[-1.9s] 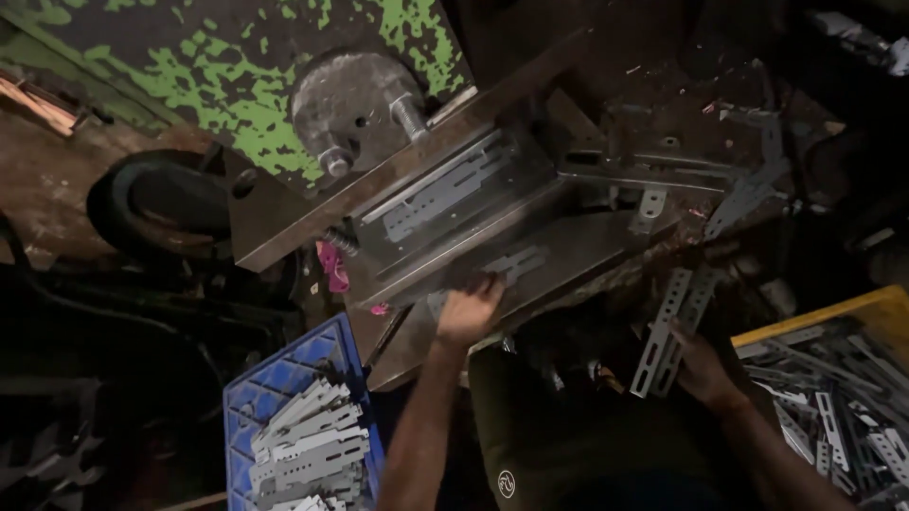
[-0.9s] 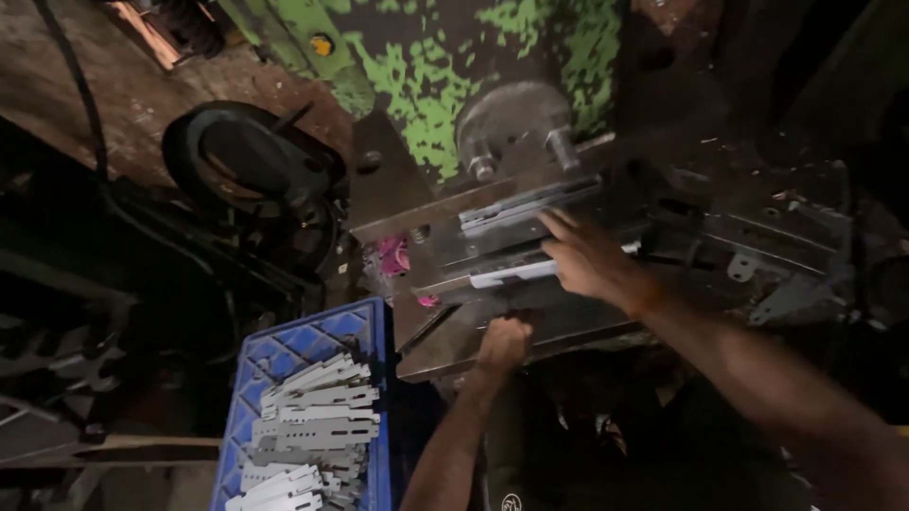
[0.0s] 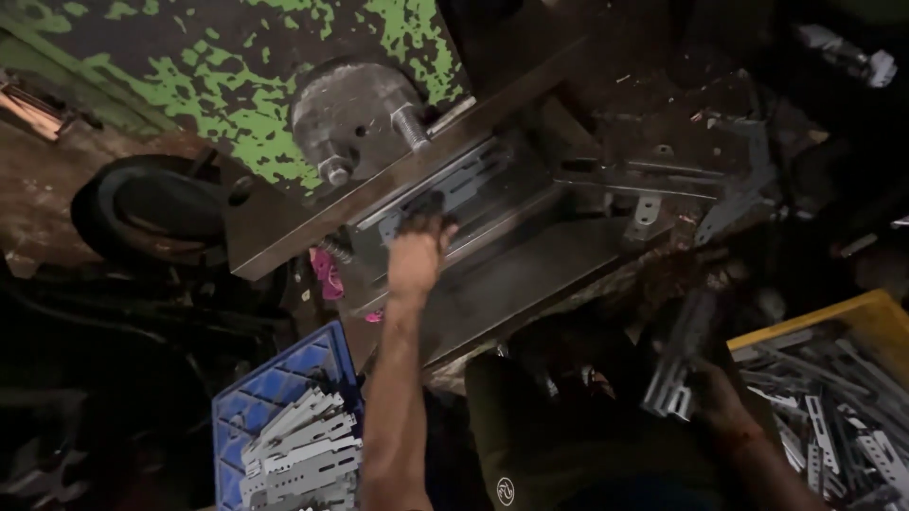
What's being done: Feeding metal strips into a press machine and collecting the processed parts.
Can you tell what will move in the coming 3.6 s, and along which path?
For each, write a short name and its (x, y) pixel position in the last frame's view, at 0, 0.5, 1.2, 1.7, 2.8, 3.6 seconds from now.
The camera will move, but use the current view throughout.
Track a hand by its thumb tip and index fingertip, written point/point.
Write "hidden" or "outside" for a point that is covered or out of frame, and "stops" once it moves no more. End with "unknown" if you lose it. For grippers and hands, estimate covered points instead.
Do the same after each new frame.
bunch of bent metal strips: (680, 358) (653, 334) (473, 267) (526, 329) hidden hidden
slotted metal strip: (440, 197) (433, 204) (433, 204) (518, 299) hidden hidden
left hand: (450, 235)/(445, 218) (461, 305)/(453, 297) (465, 312)/(453, 306) (455, 318)/(452, 309) (398, 417)/(385, 401) outside
right hand: (689, 347)/(668, 341) (634, 341)/(634, 335) (489, 265)/(480, 248) (571, 328)/(563, 307) (734, 354)/(751, 358) (685, 357)/(689, 347)

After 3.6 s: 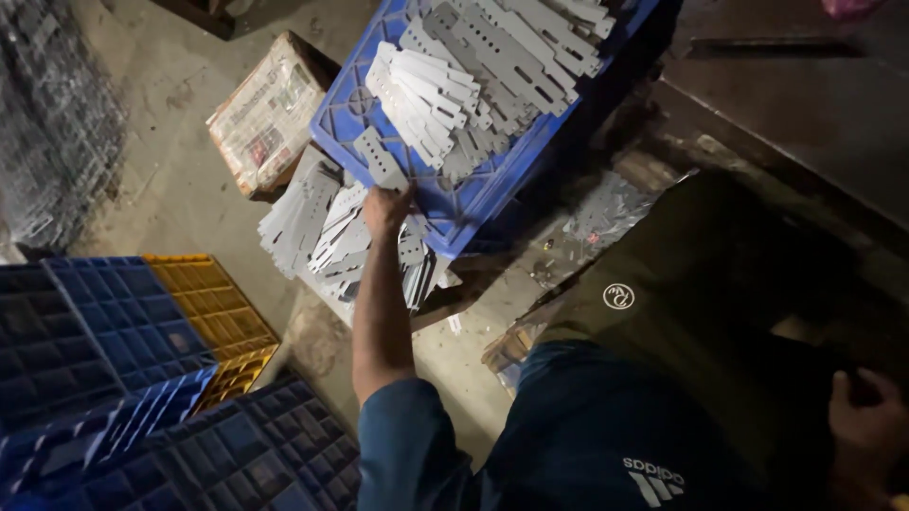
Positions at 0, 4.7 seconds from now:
small stack of flat metal strips: (422, 102) (467, 143)
left hand: (415, 185)/(398, 203) (429, 163)/(426, 166)

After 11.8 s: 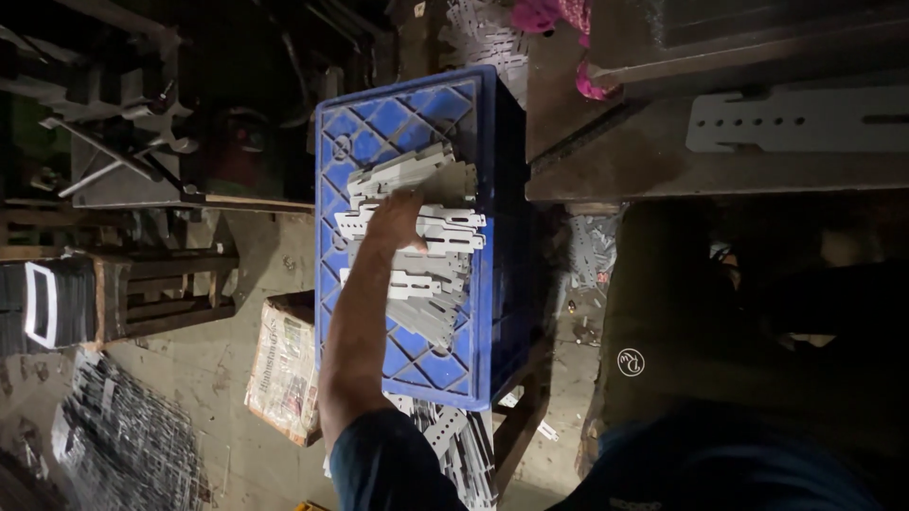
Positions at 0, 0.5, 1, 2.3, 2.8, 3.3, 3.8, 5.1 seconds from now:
thick stack of flat metal strips: (415, 227) (413, 224) (405, 215) (611, 44) (624, 62) (691, 170) (756, 78) (764, 57)
left hand: (420, 252)/(418, 197) (421, 226)/(429, 211) (417, 229)/(407, 205) (634, 153)/(597, 58) (671, 145)/(619, 50) (682, 203)/(734, 148) (782, 129)/(794, 71) (769, 75)/(832, 9)

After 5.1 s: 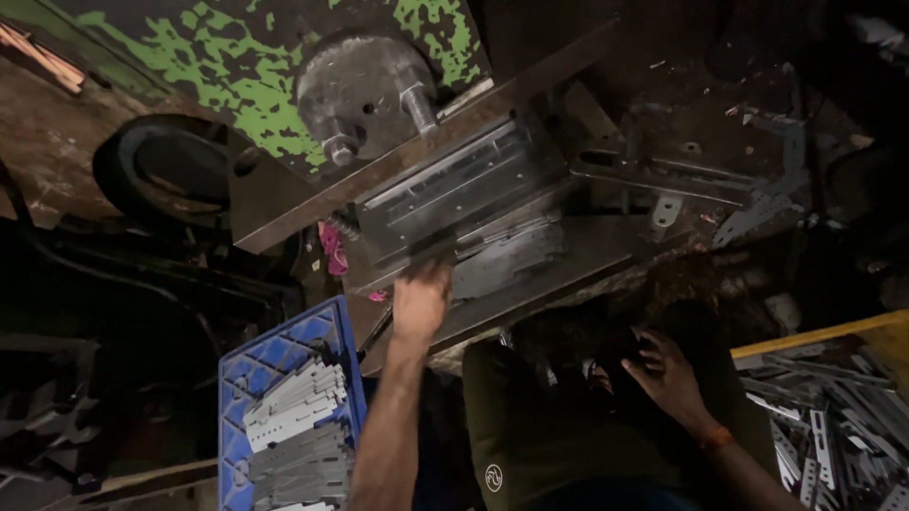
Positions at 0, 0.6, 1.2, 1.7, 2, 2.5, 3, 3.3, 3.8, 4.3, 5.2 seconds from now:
slotted metal strip: (476, 244) (454, 183) (441, 183) (430, 183) (511, 253) (719, 340) (683, 269) (579, 256) (420, 236) (688, 288) (645, 283)
slotted metal strip: hidden hidden hidden (470, 265) (447, 258) (454, 184) (454, 184) (448, 185) (439, 186) (736, 280) (690, 265)
slotted metal strip: hidden hidden hidden hidden hidden hidden hidden (458, 263) (451, 268) (435, 183) (440, 201)
left hand: (443, 282)/(449, 253) (467, 265)/(465, 242) (445, 287)/(449, 282) (449, 300)/(453, 281) (432, 275)/(434, 250) (472, 231)/(465, 210) (449, 273)/(456, 266) (443, 293)/(450, 268) (455, 296)/(460, 277) (424, 217)/(428, 198) (441, 277)/(449, 262)
right hand: (628, 364)/(646, 330) (624, 368)/(638, 331) (571, 296)/(581, 252) (430, 235)/(426, 189) (525, 268)/(530, 243) (727, 327)/(703, 324) (647, 300)/(649, 295) (580, 265)/(581, 239) (430, 216)/(413, 197) (691, 295)/(692, 294) (629, 301)/(635, 280)

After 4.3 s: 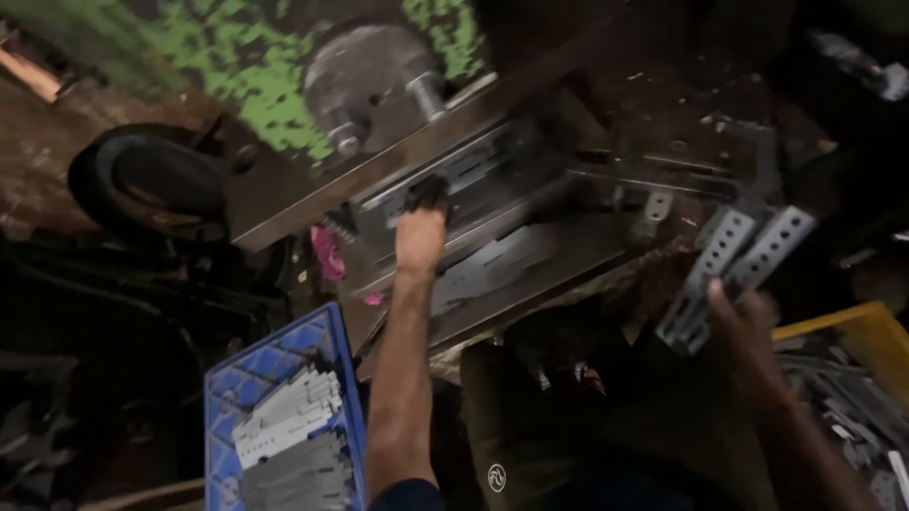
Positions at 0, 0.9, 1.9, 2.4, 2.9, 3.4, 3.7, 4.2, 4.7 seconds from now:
slotted metal strip: (704, 281) (666, 276) (490, 263) (739, 345) (684, 282) (496, 248) (447, 235) (623, 293) (629, 316)
slotted metal strip: (746, 273) (703, 258) hidden hidden hidden hidden hidden hidden hidden
slotted metal strip: (443, 182) (448, 200) (480, 244) hidden hidden hidden hidden hidden hidden
slotted metal strip: hidden hidden (433, 275) (445, 191) (433, 195) (433, 195) (435, 186) (607, 256) (625, 280)
slotted metal strip: hidden hidden hidden hidden hidden (441, 280) (457, 274) (422, 186) (433, 178)
left hand: (432, 217)/(436, 198) (451, 278)/(458, 263) (437, 295)/(438, 273) (464, 224)/(453, 199) (449, 283)/(453, 265) (456, 302)/(459, 277) (466, 299)/(469, 279) (422, 216)/(424, 199) (471, 273)/(455, 261)
right hand: (711, 287)/(711, 286) (654, 294)/(657, 273) (518, 263)/(509, 234) (759, 345)/(720, 322) (645, 308)/(664, 295) (506, 245)/(505, 218) (461, 234)/(450, 212) (644, 311)/(649, 281) (664, 313)/(655, 287)

